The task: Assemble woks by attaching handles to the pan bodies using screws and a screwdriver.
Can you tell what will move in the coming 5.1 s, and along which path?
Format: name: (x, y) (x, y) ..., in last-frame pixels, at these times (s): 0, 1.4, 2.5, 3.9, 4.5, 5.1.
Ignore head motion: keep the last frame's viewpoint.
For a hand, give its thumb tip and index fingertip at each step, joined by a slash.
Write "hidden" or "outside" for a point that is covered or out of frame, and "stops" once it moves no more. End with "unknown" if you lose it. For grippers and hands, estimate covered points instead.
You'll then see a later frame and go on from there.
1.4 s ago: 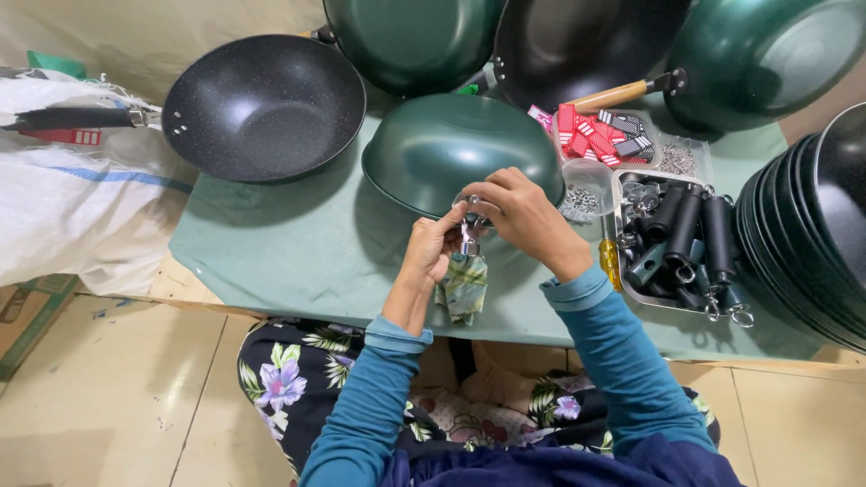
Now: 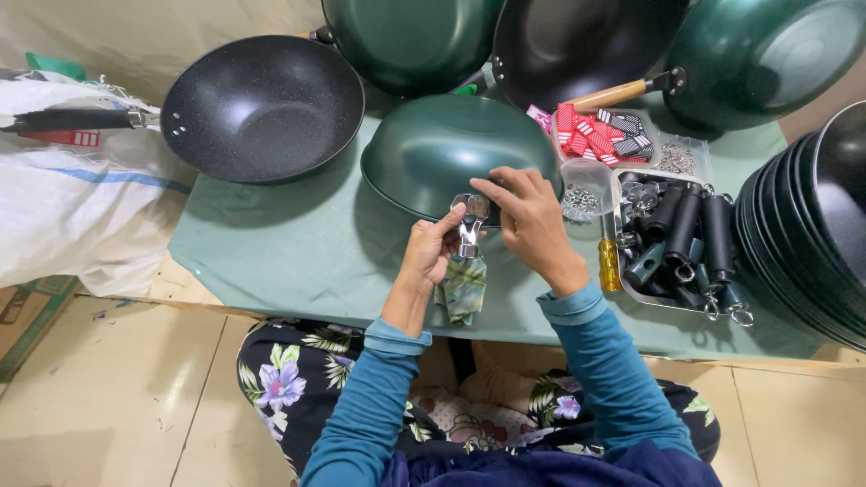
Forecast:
dark green wok body: (460, 157) (461, 156) (459, 160) (449, 186) (455, 180) (455, 180)
chrome handle bracket: (470, 223) (467, 230) (461, 235) (443, 272) (451, 262) (451, 262)
left hand: (473, 202)/(469, 221) (466, 209)/(464, 219) (460, 217)/(459, 235) (437, 279)/(407, 262) (521, 233)/(532, 220) (547, 211)/(557, 190)
right hand: (510, 198)/(476, 187) (468, 197)/(473, 197) (465, 207)/(473, 209) (447, 258)/(451, 257) (526, 239)/(521, 232) (570, 189)/(560, 185)

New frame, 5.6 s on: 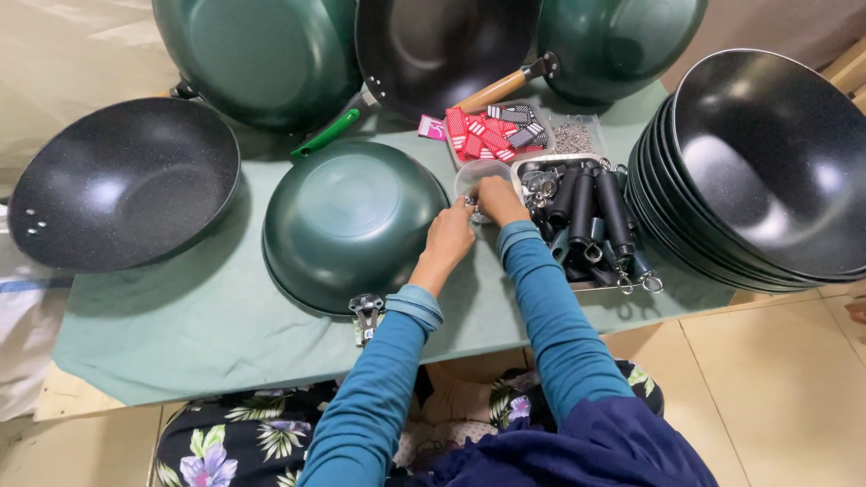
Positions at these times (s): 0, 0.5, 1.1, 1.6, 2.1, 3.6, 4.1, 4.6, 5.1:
chrome handle bracket: (365, 317) (365, 317) (365, 317) (365, 317) (365, 317) (365, 317) (365, 317) (365, 317) (387, 308)
small silver screw: hidden hidden hidden hidden hidden hidden hidden (476, 212) (459, 274)
left hand: (461, 226)/(474, 212) (460, 226)/(471, 213) (459, 224)/(471, 209) (458, 217)/(470, 201) (466, 223)/(479, 207) (465, 233)/(480, 217) (466, 233)/(480, 217) (449, 251)/(461, 238) (372, 317)/(375, 300)
right hand: (477, 199)/(470, 199) (476, 199)/(469, 200) (471, 181)/(467, 168) (490, 173)/(492, 162) (492, 181)/(483, 182) (493, 188)/(495, 190) (495, 192)/(497, 193) (481, 209)/(478, 208) (463, 263)/(459, 258)

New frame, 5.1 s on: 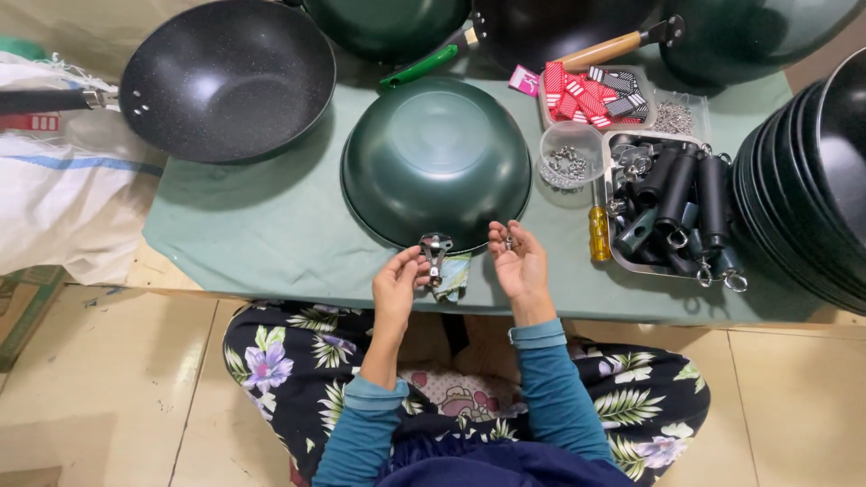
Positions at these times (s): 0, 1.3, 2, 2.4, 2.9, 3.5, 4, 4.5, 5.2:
dark green wok body: (436, 166) (434, 155) (432, 185) stops
chrome handle bracket: (434, 256) (449, 234) (444, 266) (443, 268) (445, 270) (443, 268) stops
left hand: (411, 264)/(416, 249) (438, 230)/(413, 220) (436, 253)/(428, 237) (437, 254)/(429, 238) (440, 254)/(431, 239) (438, 251)/(431, 238) (436, 253)/(431, 238) (437, 252)/(430, 235) (432, 250)/(427, 233)
right hand: (513, 229)/(509, 223) (515, 254)/(506, 241) (480, 259)/(489, 265) (479, 258)/(477, 242) (472, 252)/(464, 241) (464, 243)/(456, 236) (467, 244)/(457, 237) (504, 244)/(498, 278) (531, 256)/(530, 244)

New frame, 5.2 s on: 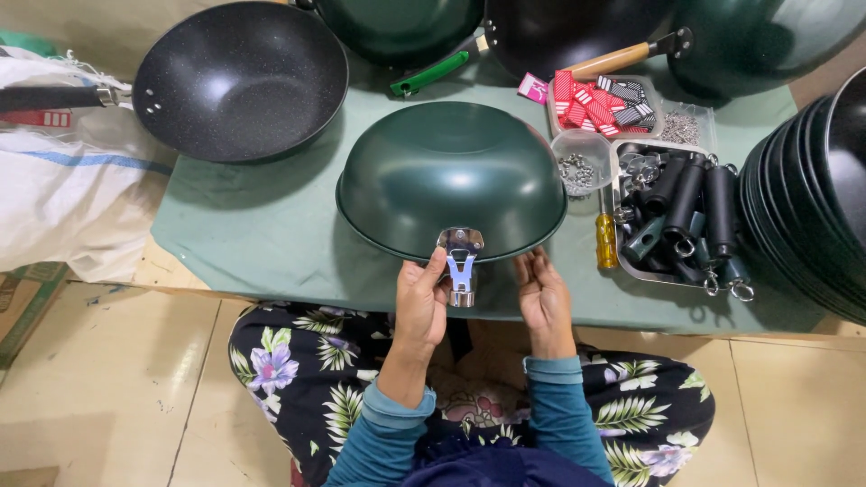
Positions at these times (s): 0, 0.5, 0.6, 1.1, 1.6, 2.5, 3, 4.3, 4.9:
dark green wok body: (451, 181) (452, 182) (452, 181) (453, 169) (455, 149) stops
chrome handle bracket: (460, 262) (465, 263) (468, 262) (471, 250) (473, 214) stops
small silver screw: hidden hidden hidden (486, 230) (489, 201) (486, 195) stops
left hand: (441, 251)/(436, 235) (447, 249)/(442, 236) (450, 247)/(445, 232) (460, 232)/(456, 224) (460, 196)/(453, 192) stops
right hand: (537, 261)/(536, 249) (559, 259)/(559, 247) (531, 260)/(533, 243) (493, 239)/(490, 229) (494, 201)/(496, 193) (480, 194)/(492, 192) (489, 188)/(497, 184) (485, 196)/(492, 188) (484, 195)/(497, 189)

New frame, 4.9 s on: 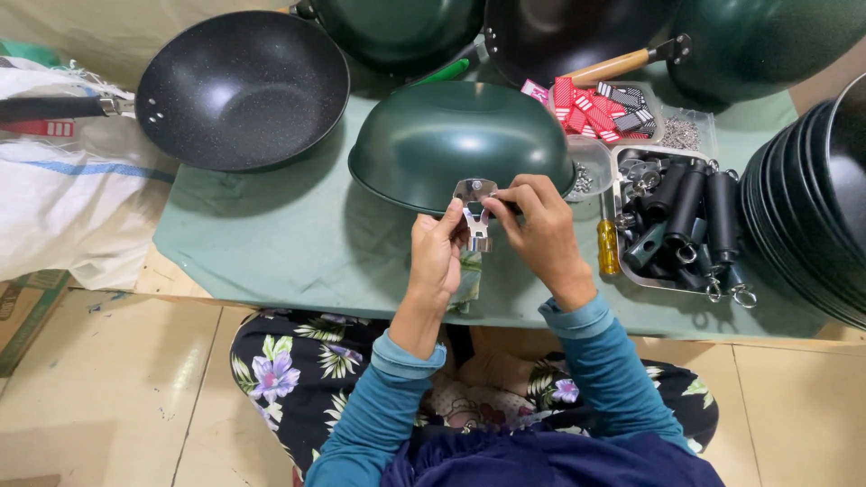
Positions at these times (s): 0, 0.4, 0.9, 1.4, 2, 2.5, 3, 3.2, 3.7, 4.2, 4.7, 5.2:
dark green wok body: (460, 150) (465, 149) (468, 148) (467, 149) (467, 151) (456, 165) (442, 169) (441, 172) (448, 165) stops
chrome handle bracket: (475, 214) (478, 212) (481, 212) (478, 216) (475, 221) (449, 244) (439, 260) (438, 262) (447, 254) stops
left hand: (462, 201)/(459, 200) (460, 203)/(457, 200) (460, 204)/(455, 202) (459, 204)/(454, 201) (454, 209)/(446, 197) (428, 234)/(425, 229) (425, 249)/(422, 257) (424, 252)/(424, 259) (425, 243)/(412, 226) (546, 177)/(550, 175) (542, 165)/(538, 168) (536, 163)/(531, 161)
right hand: (487, 198)/(500, 192) (529, 206)/(499, 197) (541, 204)/(500, 185) (520, 197)/(499, 187) (484, 203)/(491, 205) (460, 227)/(466, 227) (451, 249)/(452, 247) (450, 253)/(450, 250) (476, 240)/(474, 235) (572, 185)/(560, 177) (551, 187)/(546, 184) (547, 185)/(544, 187)

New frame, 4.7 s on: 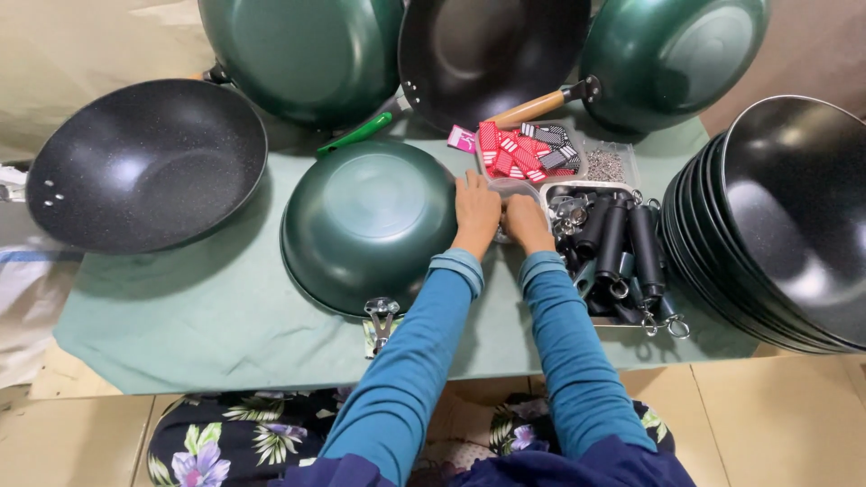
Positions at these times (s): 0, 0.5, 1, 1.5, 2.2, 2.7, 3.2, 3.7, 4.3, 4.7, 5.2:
chrome handle bracket: (382, 319) (382, 319) (382, 319) (382, 319) (382, 319) (382, 319) (382, 319) (382, 319) (389, 302) (392, 309) (391, 309)
small silver screw: hidden hidden hidden hidden hidden (481, 230) (465, 251) (446, 279) (443, 298) hidden hidden
left hand: (492, 197)/(489, 200) (486, 196)/(482, 194) (486, 198)/(481, 193) (492, 193)/(488, 192) (505, 189)/(498, 184) (474, 234)/(473, 231) (412, 276)/(412, 272) (374, 294)/(379, 297) (393, 276)/(381, 276) (398, 281)/(386, 279) (398, 281)/(385, 282)
right hand: (504, 216)/(499, 214) (500, 215)/(497, 217) (499, 212)/(497, 214) (500, 212)/(502, 212) (516, 183)/(512, 178) (492, 220)/(491, 215) (470, 253)/(465, 249) (453, 278)/(445, 278) (446, 296)/(444, 302) (410, 285)/(414, 280) (416, 274)/(412, 267)

